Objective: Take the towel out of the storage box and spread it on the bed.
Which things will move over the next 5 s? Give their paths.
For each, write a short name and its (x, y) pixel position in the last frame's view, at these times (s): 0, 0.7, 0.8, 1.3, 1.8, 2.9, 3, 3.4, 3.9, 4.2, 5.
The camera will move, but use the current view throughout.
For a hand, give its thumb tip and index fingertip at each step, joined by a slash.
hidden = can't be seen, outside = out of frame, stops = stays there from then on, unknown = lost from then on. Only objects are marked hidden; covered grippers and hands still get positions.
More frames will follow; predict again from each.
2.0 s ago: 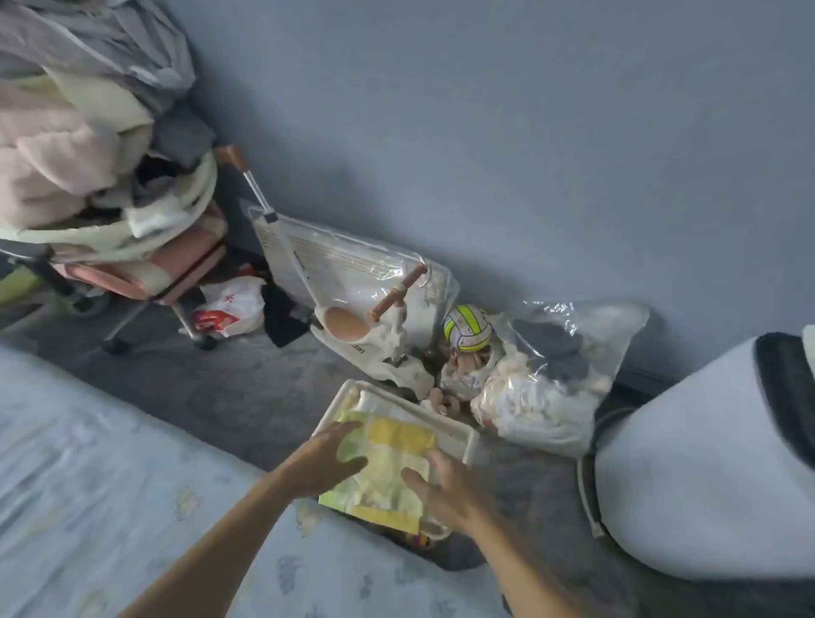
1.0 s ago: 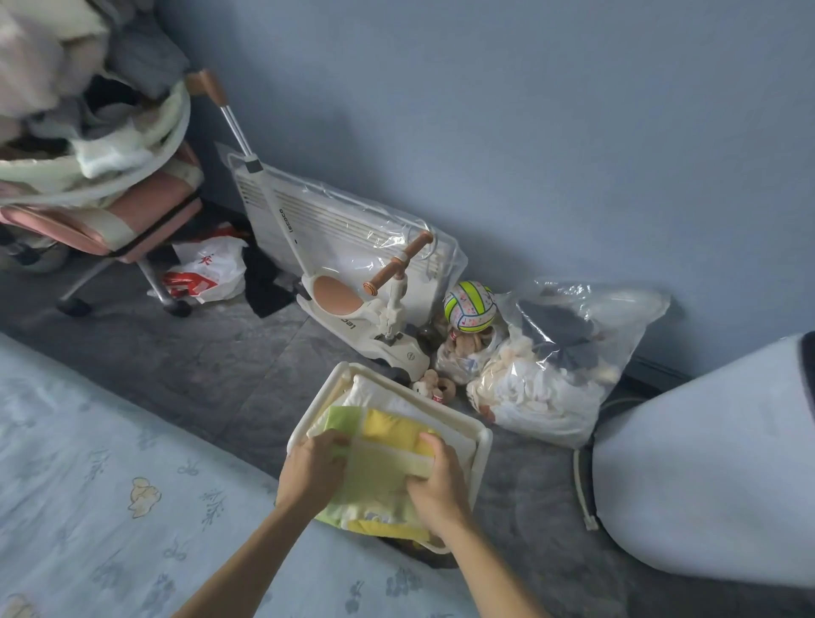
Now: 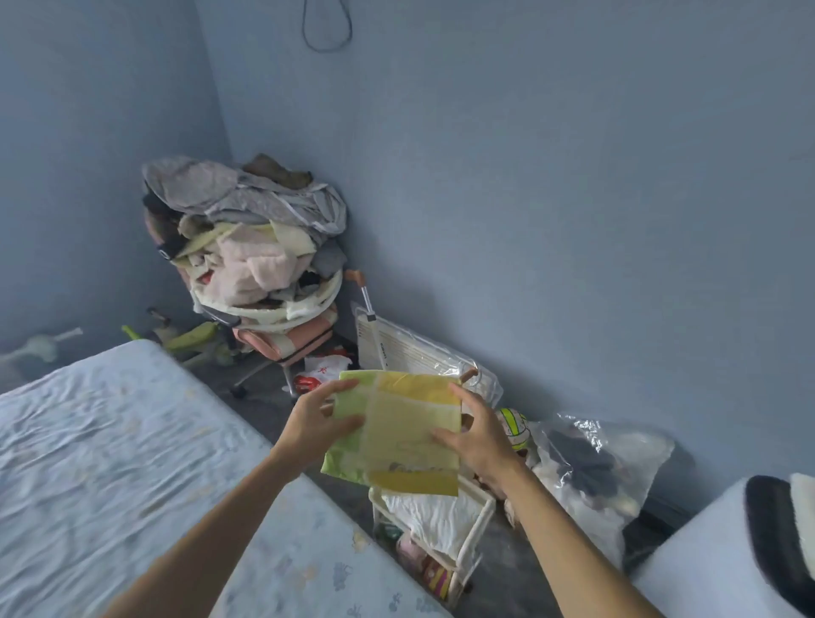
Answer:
green and yellow towel: (396, 432) outside hidden hidden outside outside outside outside outside outside outside
left hand: (363, 418)/(359, 382) outside unknown
right hand: (424, 434)/(447, 383) outside outside unknown

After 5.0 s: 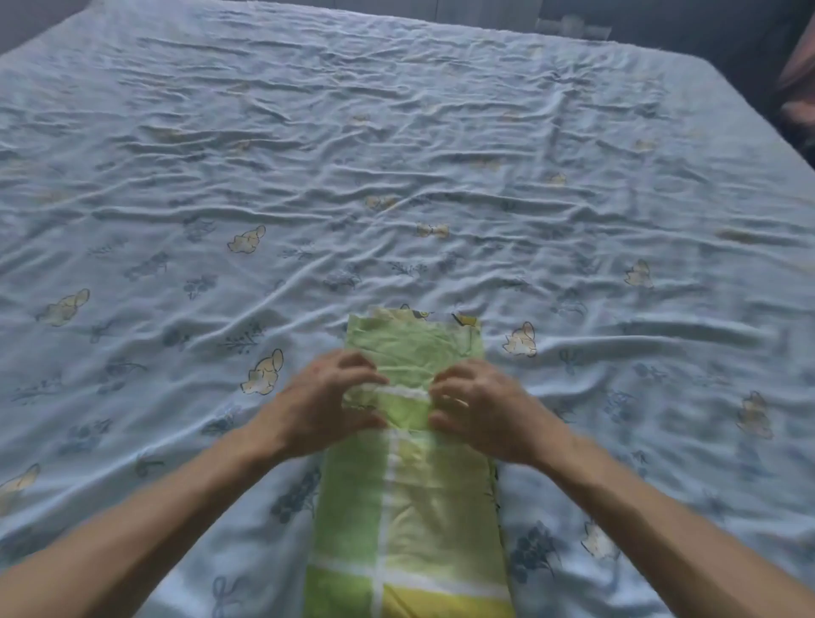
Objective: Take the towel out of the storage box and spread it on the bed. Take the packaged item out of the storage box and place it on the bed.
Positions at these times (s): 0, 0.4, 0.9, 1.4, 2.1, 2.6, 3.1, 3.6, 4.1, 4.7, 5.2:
green and yellow towel: (410, 465) (412, 463) (411, 493) outside outside outside hidden hidden hidden hidden hidden
left hand: (381, 426)/(384, 384) (356, 459)/(351, 435) (334, 499)/(335, 493) outside outside unknown
right hand: (433, 416)/(435, 396) (450, 474)/(453, 442) (474, 507)/(483, 497) outside outside unknown

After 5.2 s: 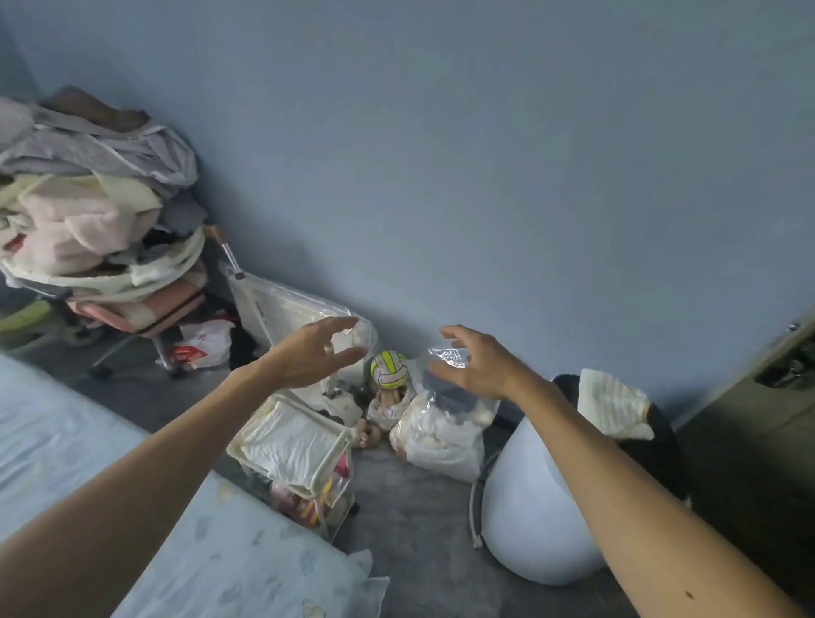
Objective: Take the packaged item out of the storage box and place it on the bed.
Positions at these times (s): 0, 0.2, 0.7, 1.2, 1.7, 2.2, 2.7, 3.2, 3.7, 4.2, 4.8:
small shiny plastic packet: hidden hidden (353, 463) (333, 482) (361, 479) (400, 452) (418, 313) (363, 216) (233, 279) outside outside
left hand: (366, 349)/(355, 322) (375, 355)/(366, 324) (370, 470)/(350, 456) (337, 509)/(331, 485) (358, 486)/(354, 477) (393, 454)/(392, 454) (383, 310)/(388, 307) (290, 209)/(288, 222) (140, 297)/(177, 287) outside outside
right hand: (427, 365)/(442, 330) (435, 358)/(442, 326) (395, 456)/(394, 432) (333, 485)/(345, 497) (362, 486)/(363, 489) (405, 455)/(403, 455) (433, 315)/(431, 313) (411, 220)/(402, 215) (270, 278)/(258, 244) outside outside

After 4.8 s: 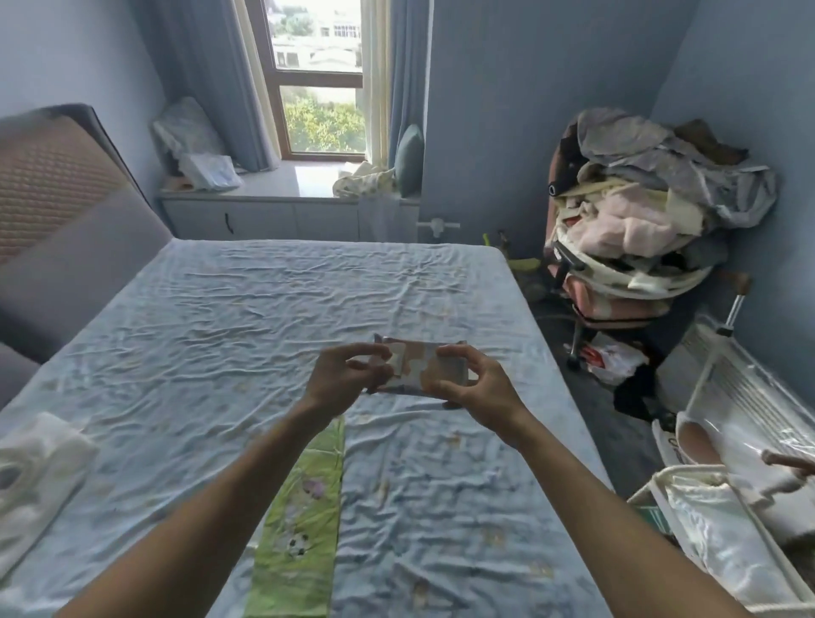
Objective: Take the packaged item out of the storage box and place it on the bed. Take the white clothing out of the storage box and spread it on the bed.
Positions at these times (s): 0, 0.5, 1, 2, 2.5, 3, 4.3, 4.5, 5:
small shiny plastic packet: (420, 368) (412, 446) (409, 473) hidden hidden hidden hidden hidden hidden
left hand: (390, 373)/(387, 358) (396, 455)/(396, 442) (396, 484)/(397, 472) (387, 16)/(374, 17) unknown
right hand: (430, 383)/(438, 355) (418, 460)/(420, 440) (418, 489)/(420, 469) (529, 71)/(538, 43) outside (764, 75)/(779, 33) outside outside (739, 529)/(781, 559)

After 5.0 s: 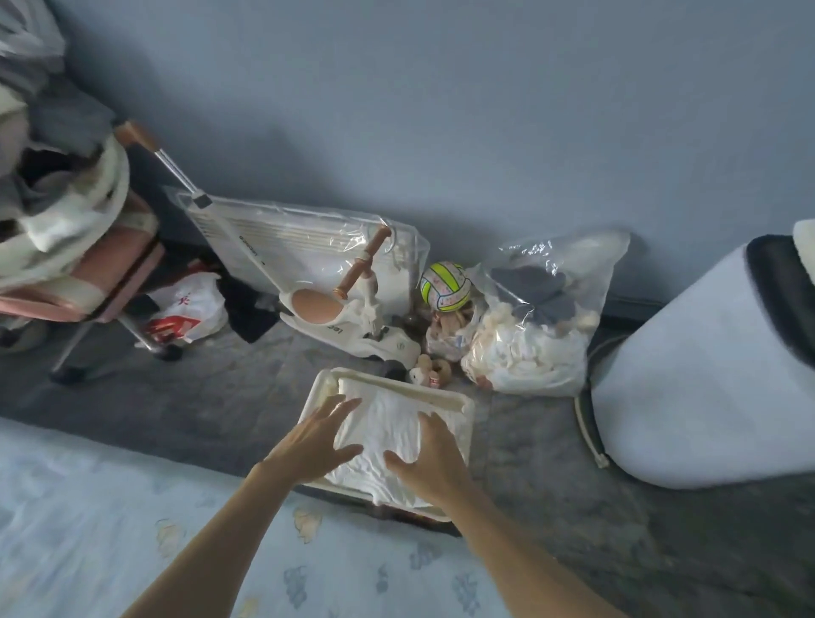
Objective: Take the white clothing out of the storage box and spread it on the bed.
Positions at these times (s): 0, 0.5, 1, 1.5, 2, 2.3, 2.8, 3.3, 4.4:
white long-sleeved baby shirt: (382, 443) (393, 437) (366, 430) (218, 297) hidden hidden hidden hidden hidden
left hand: (362, 448)/(359, 396) (370, 453)/(360, 404) (344, 442)/(339, 389) (232, 323)/(192, 232) unknown
right hand: (383, 447)/(423, 408) (399, 468)/(433, 415) (381, 462)/(418, 398) (356, 311)/(380, 233) unknown

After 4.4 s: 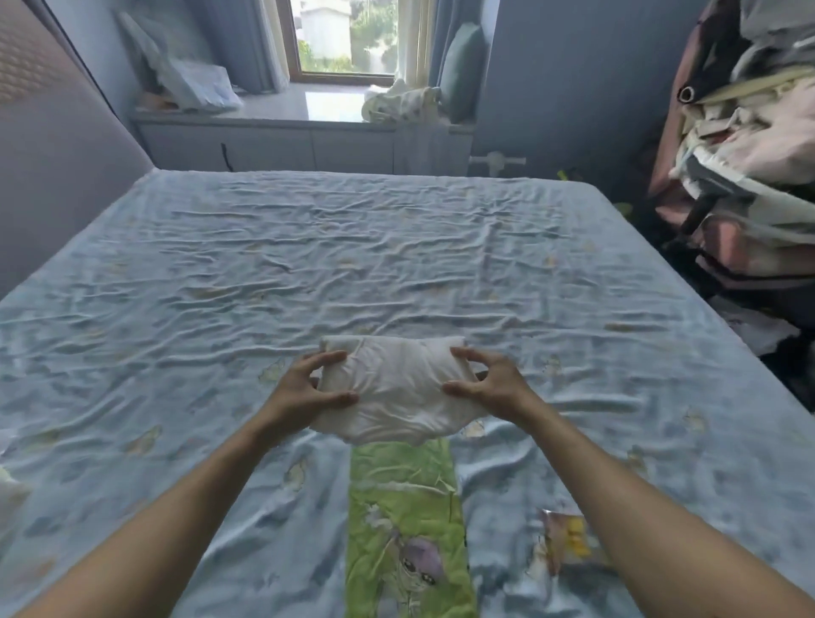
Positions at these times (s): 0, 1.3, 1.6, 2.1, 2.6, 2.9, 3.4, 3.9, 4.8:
white long-sleeved baby shirt: (397, 387) (400, 419) (398, 396) (396, 397) (392, 393) (407, 383) (411, 400) (398, 380) (395, 390)
left hand: (362, 397)/(349, 353) (346, 383)/(344, 397) (349, 327)/(349, 337) (366, 353)/(353, 325) (368, 366)/(383, 345) (400, 368)/(399, 336) (432, 362)/(428, 356) (321, 294)/(316, 274) (382, 362)/(385, 338)
right hand: (439, 387)/(450, 349) (446, 380)/(464, 394) (439, 328)/(441, 336) (416, 354)/(423, 335) (387, 375)/(385, 355) (456, 317)/(459, 306) (506, 367)/(539, 345) (419, 356)/(432, 335) (393, 343)/(387, 332)

